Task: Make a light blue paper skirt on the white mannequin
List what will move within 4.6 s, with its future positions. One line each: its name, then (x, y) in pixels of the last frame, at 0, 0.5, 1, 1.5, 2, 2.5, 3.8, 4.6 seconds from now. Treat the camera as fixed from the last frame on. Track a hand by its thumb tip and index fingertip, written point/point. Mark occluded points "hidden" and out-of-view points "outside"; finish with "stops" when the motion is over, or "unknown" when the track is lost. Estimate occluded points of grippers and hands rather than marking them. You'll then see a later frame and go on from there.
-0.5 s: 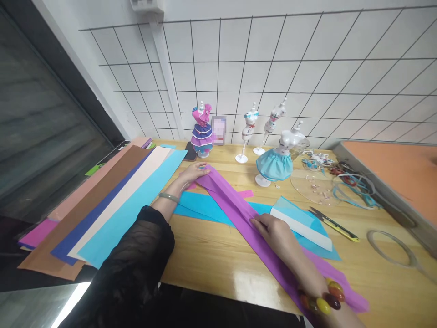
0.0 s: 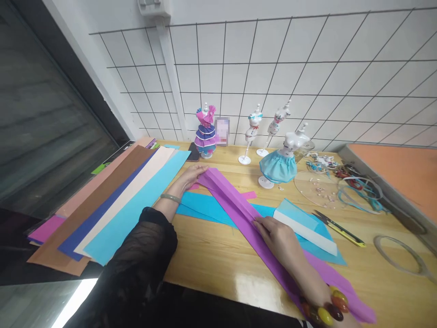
purple paper strip: (261, 232) (259, 230) (259, 231) (259, 232) (257, 230) (255, 239) (263, 248) (255, 240)
yellow and black snips: (339, 229) (339, 229) (339, 229) (339, 229) (339, 229) (339, 229) (353, 234) (273, 241)
left hand: (211, 168)/(211, 170) (210, 176)/(211, 172) (210, 177)/(209, 176) (209, 179)/(206, 179) (208, 179)/(204, 178) (204, 177)/(202, 181) (232, 208)/(233, 202) (233, 215)/(236, 204)
right hand: (257, 224)/(253, 224) (263, 240)/(265, 223) (273, 254)/(269, 254) (267, 257)/(266, 261) (259, 248)/(261, 256) (262, 242)/(259, 235) (353, 235)/(349, 238) (267, 230)/(273, 248)

